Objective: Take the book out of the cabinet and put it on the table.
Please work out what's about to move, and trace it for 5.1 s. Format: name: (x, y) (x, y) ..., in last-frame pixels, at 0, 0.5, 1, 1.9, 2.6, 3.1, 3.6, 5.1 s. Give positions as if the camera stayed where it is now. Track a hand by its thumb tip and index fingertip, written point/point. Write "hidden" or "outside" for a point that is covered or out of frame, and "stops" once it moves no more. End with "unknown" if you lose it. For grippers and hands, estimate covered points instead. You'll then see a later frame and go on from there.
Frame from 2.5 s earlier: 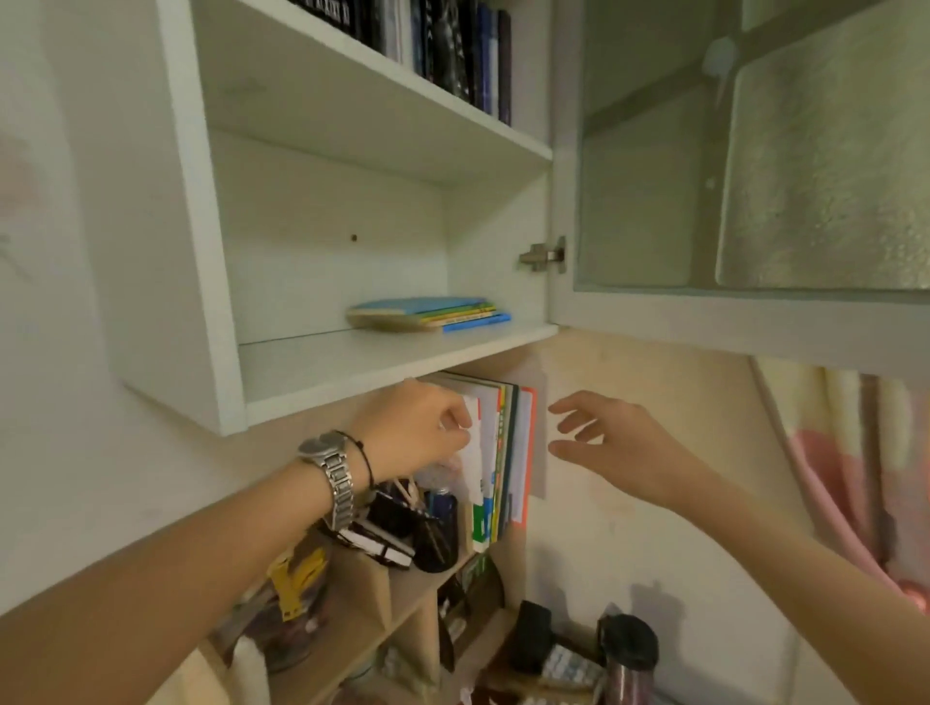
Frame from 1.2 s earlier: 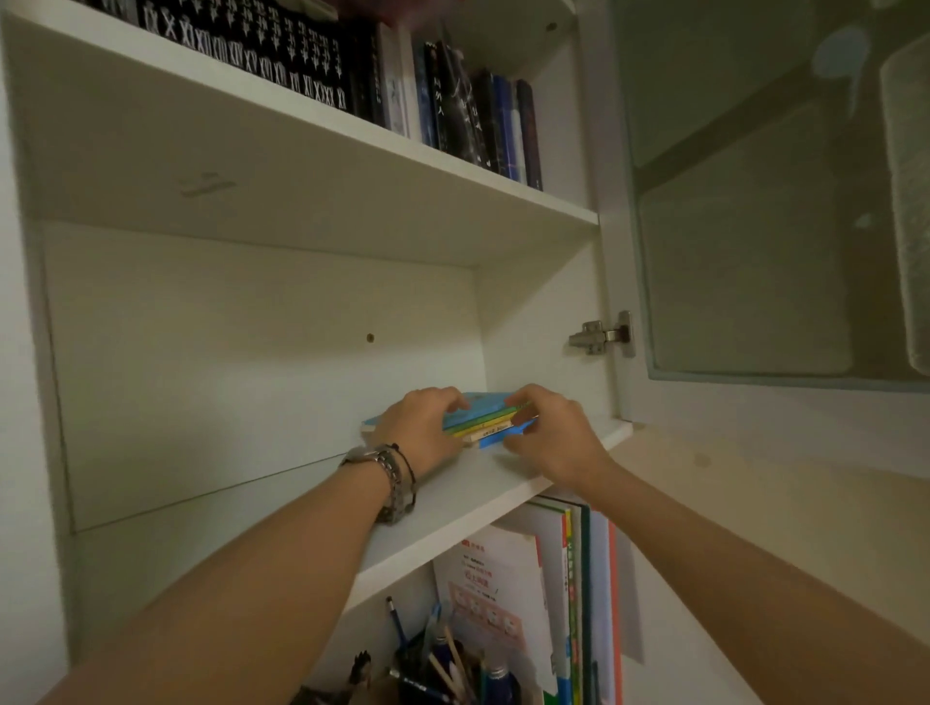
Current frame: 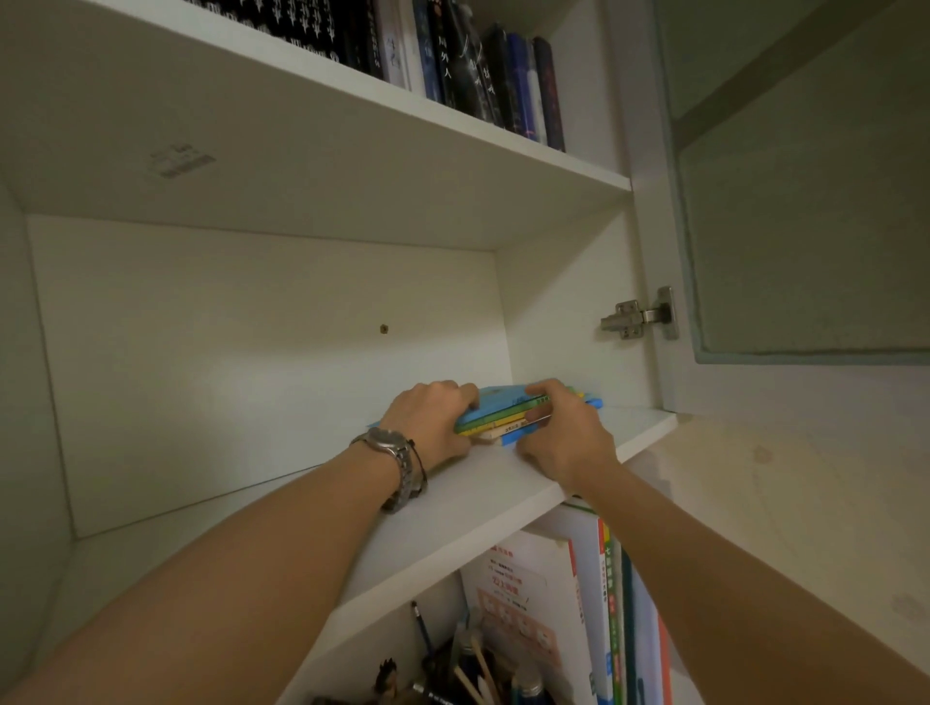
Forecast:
stack of books with yellow cover: (491, 408) (468, 381) (477, 384) (395, 415) (325, 319) (243, 286) outside hidden
left hand: (468, 431)/(477, 400) (436, 405)/(434, 373) (445, 414)/(440, 370) (424, 486)/(381, 393) (308, 456)/(231, 278) (50, 417)/outside outside/(344, 557) unknown
right hand: (528, 434)/(522, 388) (512, 437)/(535, 363) (497, 409)/(555, 352) (402, 466)/(471, 324) (335, 486)/(428, 323) (321, 490)/(452, 327) outside/(769, 519) unknown

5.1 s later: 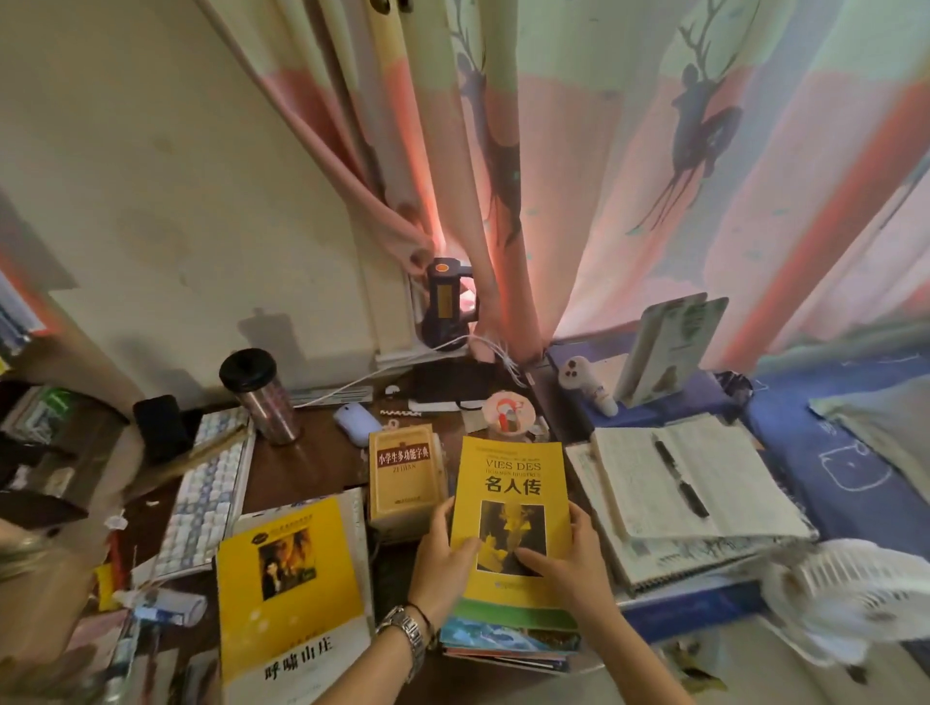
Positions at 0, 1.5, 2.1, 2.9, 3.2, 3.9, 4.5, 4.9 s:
left hand: (477, 533)/(464, 496) outside unknown
right hand: (510, 554)/(553, 501) (77, 277)/(68, 207) outside outside outside outside outside outside

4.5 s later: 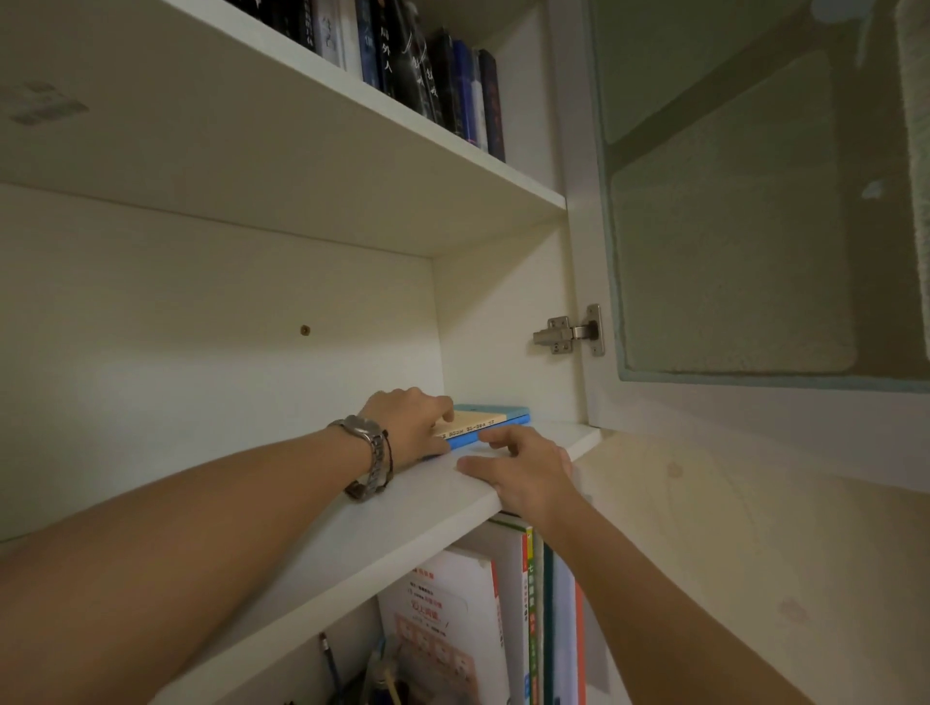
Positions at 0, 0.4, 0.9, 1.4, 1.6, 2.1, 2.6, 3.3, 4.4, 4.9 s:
stack of books with blue cover: (474, 426) (464, 426) (463, 418) (454, 416) (456, 417) (451, 408) (451, 390) (456, 379) outside hidden
left hand: (449, 434)/(447, 413) (435, 433)/(434, 415) (432, 406)/(445, 412) (405, 414)/(422, 406) (413, 410)/(442, 392) (415, 393)/(415, 378) (417, 351)/(415, 332) (360, 298)/(346, 263) outside unknown
right hand: (458, 450)/(476, 431) (458, 450)/(474, 429) (456, 451)/(474, 432) (460, 448)/(475, 428) (459, 448)/(474, 428) (461, 449)/(476, 427) (466, 447)/(483, 420) (468, 462)/(505, 419) outside unknown

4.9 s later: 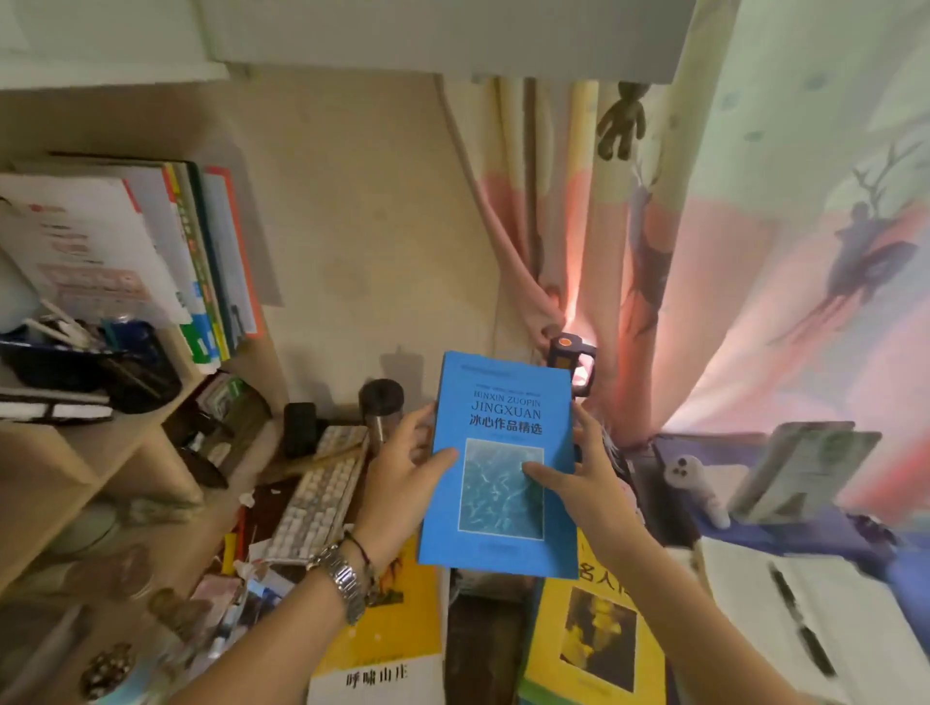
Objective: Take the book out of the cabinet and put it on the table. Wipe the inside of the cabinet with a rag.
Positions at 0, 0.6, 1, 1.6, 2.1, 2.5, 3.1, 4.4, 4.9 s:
stack of books with blue cover: (501, 465) (608, 622) (601, 629) (586, 600) stops
left hand: (455, 445)/(445, 401) (567, 596)/(560, 556) (561, 595)/(557, 557) (569, 580)/(572, 555) (775, 622)/(781, 597) outside outside outside outside
right hand: (528, 464)/(561, 403) (642, 645)/(667, 567) (632, 648)/(666, 573) (646, 625)/(664, 595) outside/(925, 695) outside outside outside outside

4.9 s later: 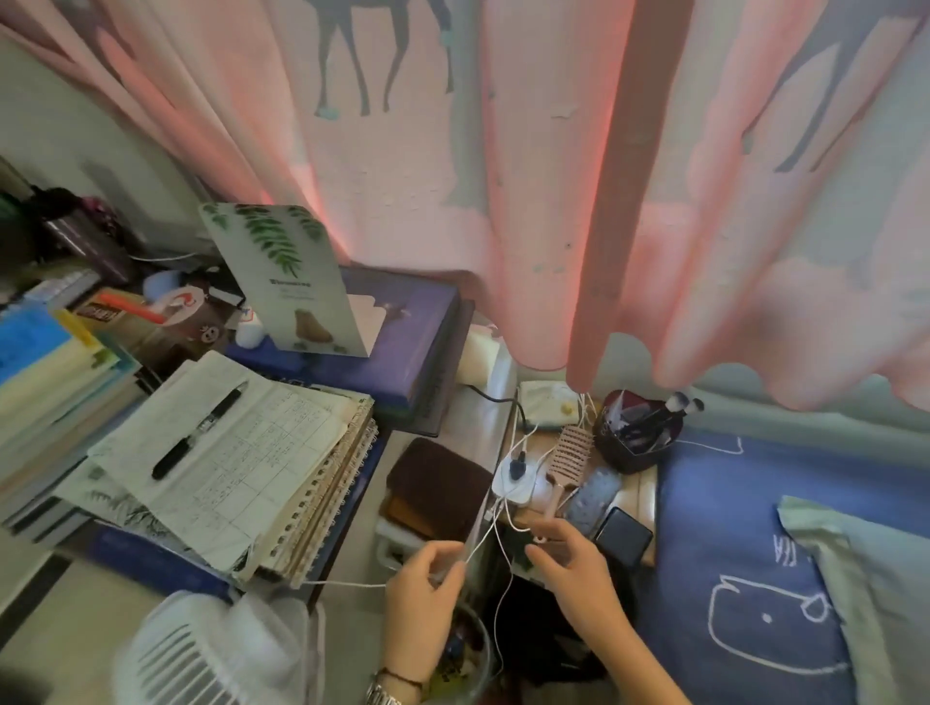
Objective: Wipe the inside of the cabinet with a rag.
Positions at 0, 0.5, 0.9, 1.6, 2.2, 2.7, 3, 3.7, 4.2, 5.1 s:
folded brown rag: (436, 490) (436, 490) (433, 484) (497, 508) (555, 668) outside outside outside outside outside
left hand: (465, 560)/(470, 545) (448, 518)/(448, 504) (434, 518)/(435, 504) (441, 566)/(443, 551) (452, 649)/(454, 627) outside outside outside outside outside
right hand: (526, 550)/(521, 528) (466, 506)/(476, 476) (446, 499)/(461, 472) (487, 513)/(497, 486) (557, 676)/(566, 609) outside outside outside outside outside

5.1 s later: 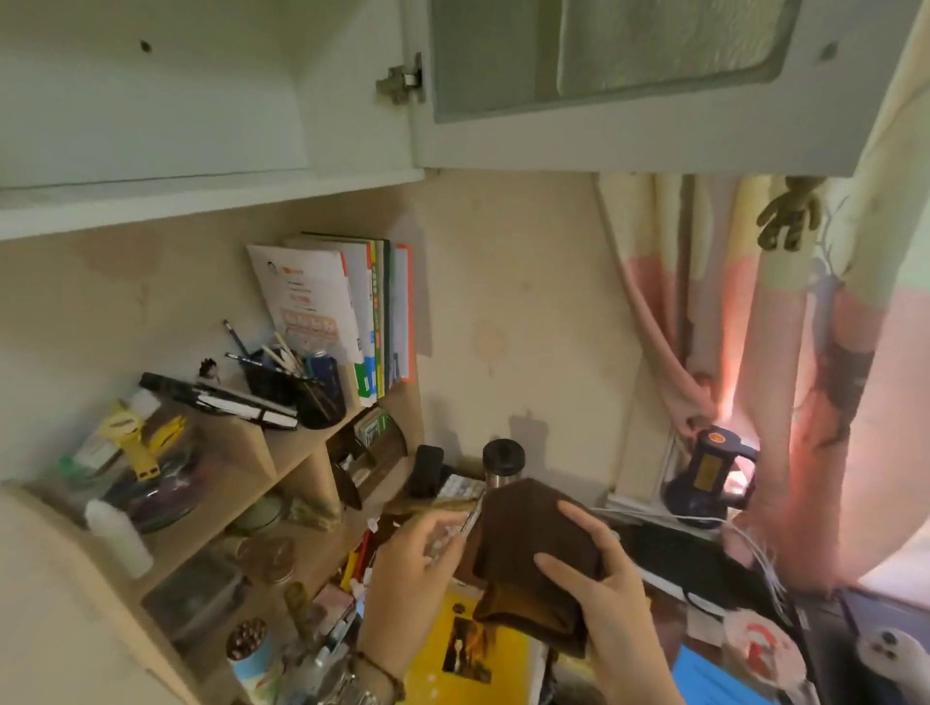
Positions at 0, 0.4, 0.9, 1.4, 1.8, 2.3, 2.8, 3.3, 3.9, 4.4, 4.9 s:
folded brown rag: (535, 564) (476, 404) (418, 237) (384, 147) (336, 147) (321, 168) (356, 166) (351, 170) (328, 168) (308, 164) (294, 163)
left hand: (466, 530)/(472, 516) (426, 373)/(432, 353) (301, 163)/(292, 134) (293, 177)/(287, 168) (292, 177)/(281, 164) (289, 184)/(279, 169) (291, 188)/(287, 171) (290, 182)/(289, 169) (299, 169)/(289, 172) (277, 212)/(300, 189) (273, 213)/(300, 189)
right hand: (529, 561)/(550, 506) (468, 405)/(490, 363) (409, 232)/(445, 175) (373, 148)/(421, 90) (317, 125)/(331, 142) (329, 176)/(311, 169) (344, 154)/(336, 173) (345, 164)/(343, 166) (318, 167)/(320, 165) (297, 161)/(303, 162) (282, 162)/(283, 163)

